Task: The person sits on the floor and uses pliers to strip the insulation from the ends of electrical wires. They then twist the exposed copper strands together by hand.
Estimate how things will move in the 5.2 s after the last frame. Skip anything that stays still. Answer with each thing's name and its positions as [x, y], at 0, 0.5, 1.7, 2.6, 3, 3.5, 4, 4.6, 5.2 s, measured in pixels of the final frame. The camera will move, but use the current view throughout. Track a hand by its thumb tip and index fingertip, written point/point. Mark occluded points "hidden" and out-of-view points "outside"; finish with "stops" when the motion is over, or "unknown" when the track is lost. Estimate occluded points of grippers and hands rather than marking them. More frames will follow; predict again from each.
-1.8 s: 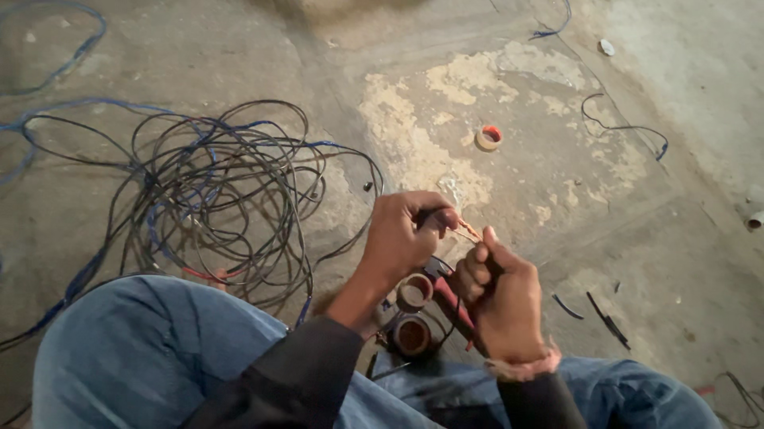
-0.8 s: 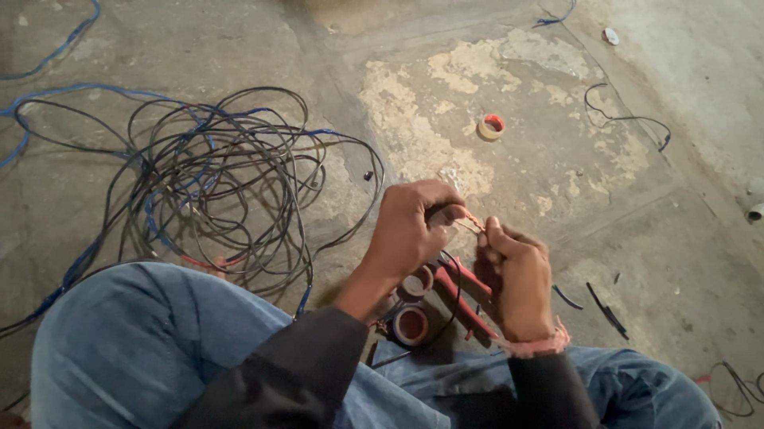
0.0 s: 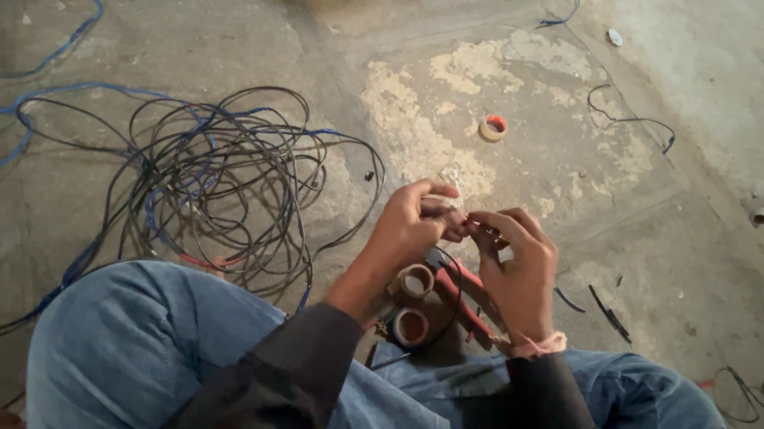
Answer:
thin black wire with stripped ends: [467, 222] [463, 221] [467, 221] [469, 219] [456, 216] [445, 216] [461, 217] [464, 215] [456, 218]
left hand: [460, 211]/[460, 196] [454, 207]/[459, 206] [464, 197]/[463, 192] [469, 210]/[470, 203] [454, 202]/[461, 211] [445, 203]/[453, 207] [460, 198]/[469, 205] [463, 184]/[471, 195] [455, 190]/[443, 197]
right hand: [478, 229]/[476, 212] [476, 228]/[474, 222] [481, 220]/[466, 229] [469, 222]/[465, 217] [459, 235]/[452, 220] [444, 231]/[443, 229] [465, 229]/[454, 233] [473, 229]/[449, 224] [463, 234]/[461, 216]

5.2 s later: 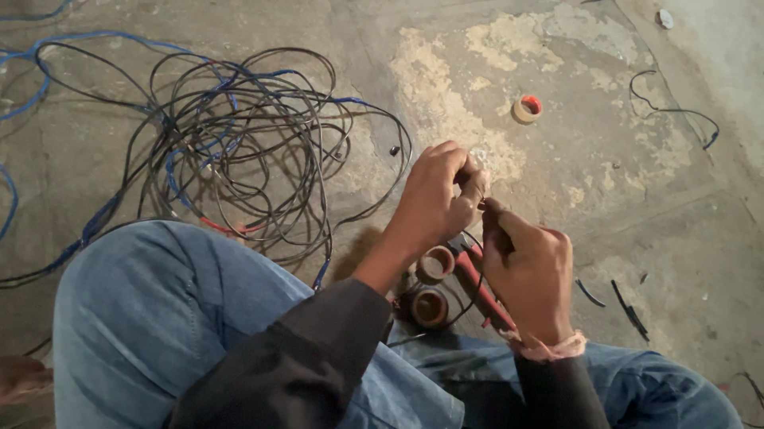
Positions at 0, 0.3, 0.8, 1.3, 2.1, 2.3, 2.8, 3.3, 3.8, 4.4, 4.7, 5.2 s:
thin black wire with stripped ends: [482, 205] [478, 205] [497, 196] [508, 199] [512, 197] [512, 196] [512, 201] [520, 202] stops
left hand: [483, 176]/[470, 183] [491, 173]/[468, 186] [495, 173]/[490, 194] [501, 198]/[499, 196] [507, 204]/[513, 190] [507, 203]/[509, 192] [512, 207]/[504, 199] [518, 212]/[507, 204] [515, 211]/[506, 204] [511, 211]/[508, 206] [511, 210]/[508, 203] [508, 206]/[510, 198]
right hand: [489, 222]/[488, 203] [485, 221]/[479, 206] [508, 210]/[484, 212] [519, 210]/[494, 214] [519, 207]/[517, 196] [518, 209]/[518, 199] [516, 211]/[521, 205] [527, 210]/[529, 201] [521, 209]/[526, 203] [515, 209]/[523, 196] [513, 211]/[524, 198] [519, 211]/[528, 201]

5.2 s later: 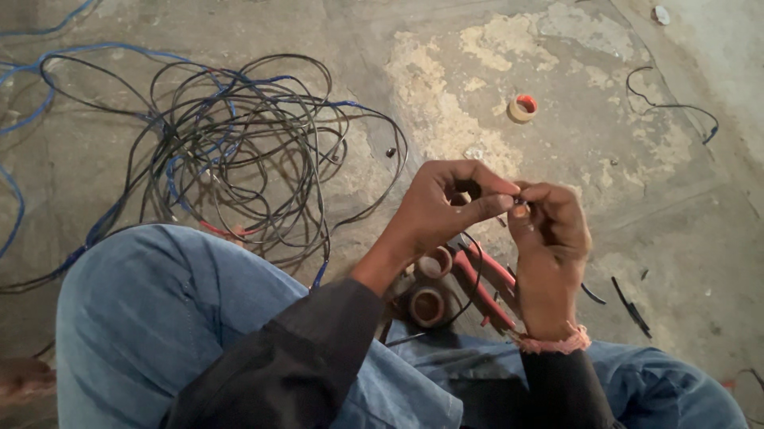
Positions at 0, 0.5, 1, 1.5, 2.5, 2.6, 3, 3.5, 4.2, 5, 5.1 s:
thin black wire with stripped ends: [517, 201] [517, 201] [513, 201] [512, 200] [511, 196] [511, 196] [508, 192] [509, 194] [507, 196] [496, 198] [498, 197]
left hand: [505, 203]/[508, 195] [510, 204]/[508, 194] [509, 204]/[505, 193] [508, 201]/[507, 189] [508, 195]/[506, 184] [507, 197]/[506, 184] [503, 194]/[509, 180] [498, 187]/[504, 177] [487, 198]/[490, 189] [487, 202]/[493, 196] [486, 202]/[491, 197]
right hand: [516, 208]/[525, 198] [519, 206]/[529, 198] [517, 206]/[522, 199] [515, 206]/[521, 198] [516, 204]/[519, 194] [519, 202]/[520, 193] [536, 203]/[534, 191] [544, 208]/[551, 196] [543, 206]/[545, 195] [529, 204]/[535, 194] [534, 204]/[538, 192]

